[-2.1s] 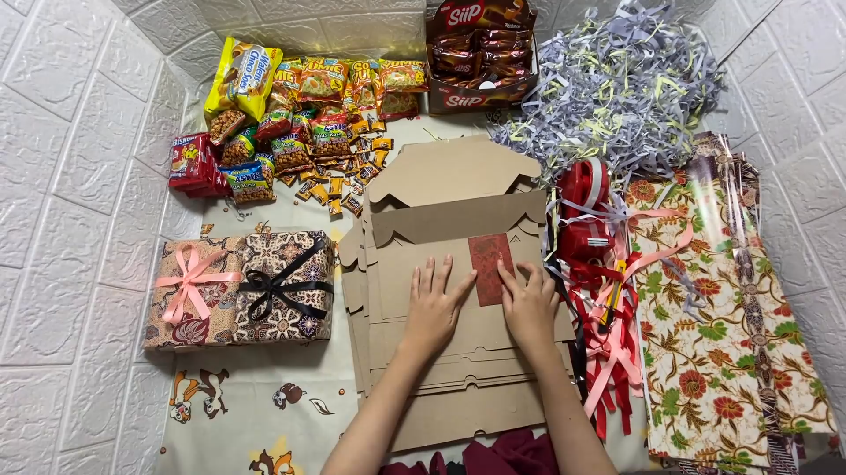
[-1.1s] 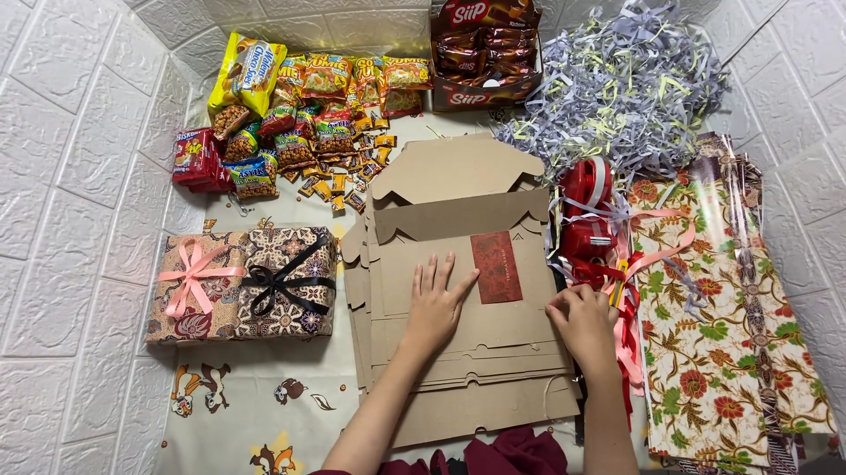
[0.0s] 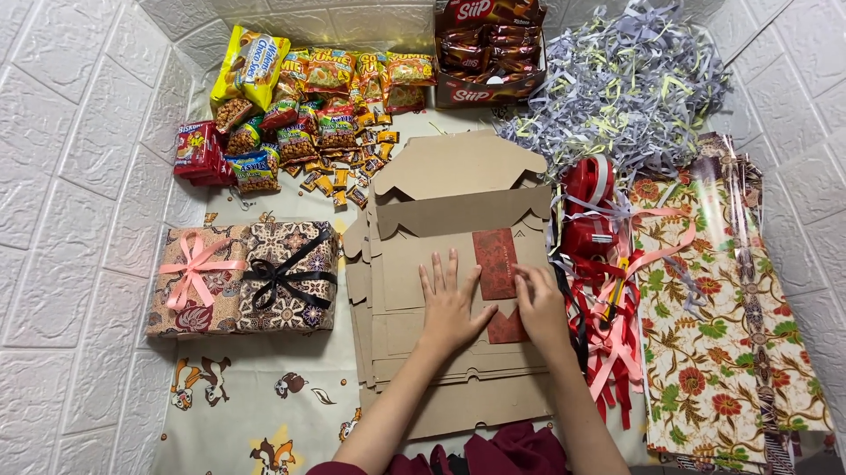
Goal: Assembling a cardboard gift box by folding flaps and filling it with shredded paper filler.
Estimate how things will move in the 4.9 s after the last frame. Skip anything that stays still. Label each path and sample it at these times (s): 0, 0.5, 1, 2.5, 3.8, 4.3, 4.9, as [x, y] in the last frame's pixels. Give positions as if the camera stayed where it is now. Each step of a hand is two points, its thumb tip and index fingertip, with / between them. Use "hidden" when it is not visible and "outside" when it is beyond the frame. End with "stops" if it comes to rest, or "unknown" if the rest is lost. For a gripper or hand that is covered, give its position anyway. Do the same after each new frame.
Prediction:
right hand: [515, 279]/[511, 267] [513, 295]/[499, 273] [531, 242]/[551, 212] [473, 247]/[486, 219] [473, 253]/[459, 230] stops

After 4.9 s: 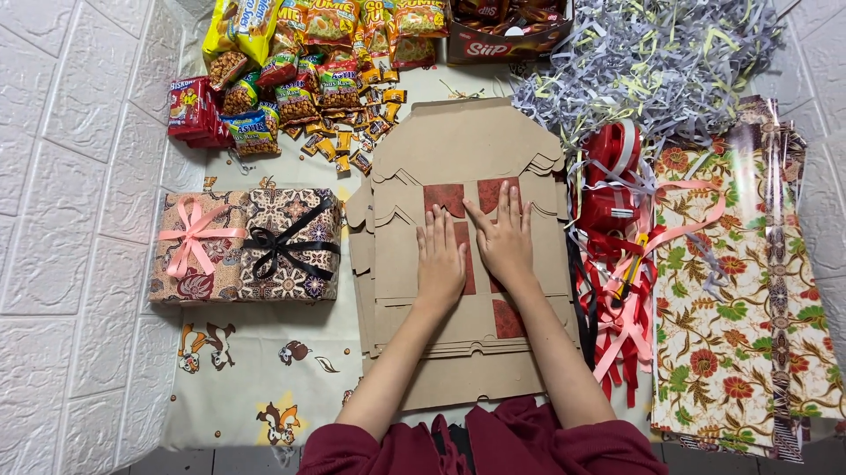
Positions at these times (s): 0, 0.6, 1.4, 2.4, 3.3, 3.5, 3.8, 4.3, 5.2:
left hand: [463, 243]/[449, 215] [464, 247]/[449, 215] [392, 291]/[403, 280] [452, 269]/[455, 253] [466, 259]/[454, 226] stops
right hand: [480, 225]/[465, 200] [463, 236]/[455, 207] [458, 236]/[454, 213] [457, 235]/[454, 213] [465, 238]/[464, 208] [467, 248]/[469, 216] [473, 271]/[476, 241] [477, 289]/[478, 261] [486, 209]/[505, 183]

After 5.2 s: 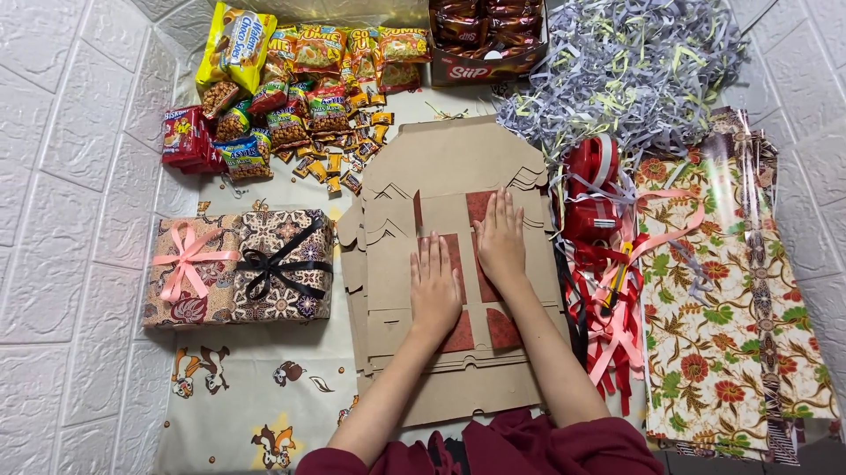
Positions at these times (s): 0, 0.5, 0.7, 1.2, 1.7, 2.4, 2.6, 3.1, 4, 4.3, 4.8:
left hand: [455, 272]/[443, 240] [457, 272]/[444, 241] [428, 244]/[417, 238] [468, 234]/[453, 204] [467, 236]/[452, 203] [466, 237]/[453, 204] [466, 236]/[453, 204] [465, 236]/[452, 206] [427, 232]/[427, 211] [424, 231]/[411, 208] [411, 230]/[389, 208]
right hand: [473, 222]/[491, 197] [470, 237]/[487, 209] [471, 237]/[488, 209] [473, 237]/[487, 209] [472, 237]/[485, 210] [472, 237]/[486, 211] [497, 211]/[499, 193] [504, 196]/[514, 174] [516, 168]/[531, 157] [515, 167]/[552, 156] [524, 173]/[527, 155]

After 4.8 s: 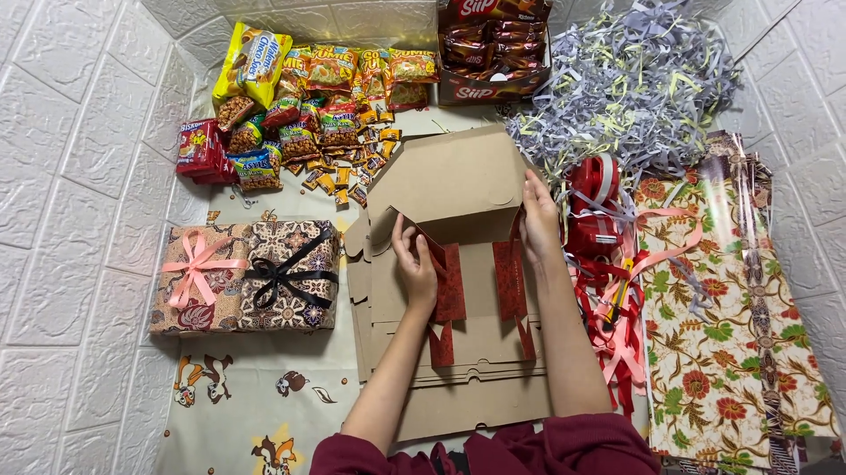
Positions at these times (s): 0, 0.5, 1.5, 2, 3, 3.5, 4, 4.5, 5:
brown cardboard box blank with red patterned flaps: [475, 249] [472, 249] [465, 260] [466, 264] [466, 268] [475, 266] [472, 271] stops
left hand: [418, 240]/[397, 218] [418, 224]/[390, 205] [414, 202]/[414, 202] [413, 203]/[411, 195] [414, 206]/[411, 199] [422, 213]/[419, 207] [424, 215]/[415, 199] [425, 213]/[422, 190] [424, 218]/[421, 196]
right hand: [528, 187]/[531, 170] [505, 193]/[506, 180] [500, 189]/[502, 173] [499, 133]/[492, 128] [460, 146]/[452, 140] [446, 147]/[448, 143] [454, 153]/[448, 155] [453, 162]/[458, 160] [457, 153]/[456, 155]

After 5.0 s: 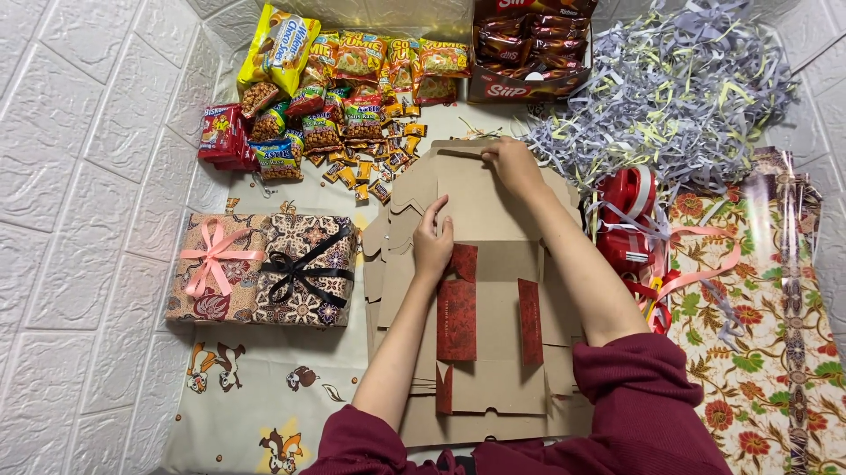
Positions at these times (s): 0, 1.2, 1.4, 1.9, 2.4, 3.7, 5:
brown cardboard box blank with red patterned flaps: [489, 282] [491, 283] [490, 284] [484, 262] [485, 264] [506, 251] [480, 250]
left hand: [447, 223]/[446, 200] [445, 218]/[431, 195] [443, 215]/[432, 195] [429, 200]/[425, 181] [441, 207]/[428, 197] [413, 208]/[392, 196] [478, 229]/[467, 198]
right hand: [485, 155]/[484, 157] [596, 189]/[585, 164] [551, 199]/[554, 184] [527, 181]/[535, 168] [536, 182]/[526, 171] [581, 192]/[571, 199] [505, 206]/[511, 186]

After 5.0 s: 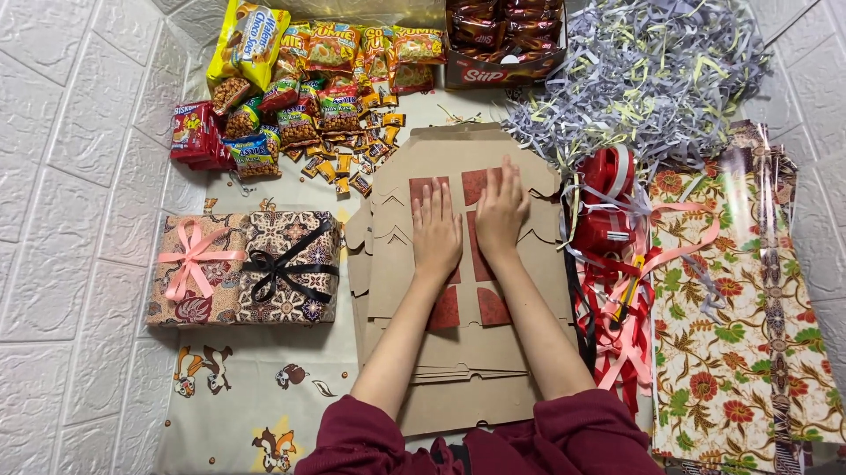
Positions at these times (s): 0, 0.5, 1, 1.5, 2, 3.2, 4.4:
left hand: [458, 216]/[446, 185] [457, 215]/[445, 183] [456, 214]/[444, 182] [457, 214]/[445, 184] [459, 215]/[447, 184] [457, 254]/[445, 222] [463, 259]/[452, 227]
right hand: [484, 191]/[489, 171] [462, 209]/[469, 181] [464, 230]/[468, 203] [466, 273]/[469, 243] stops

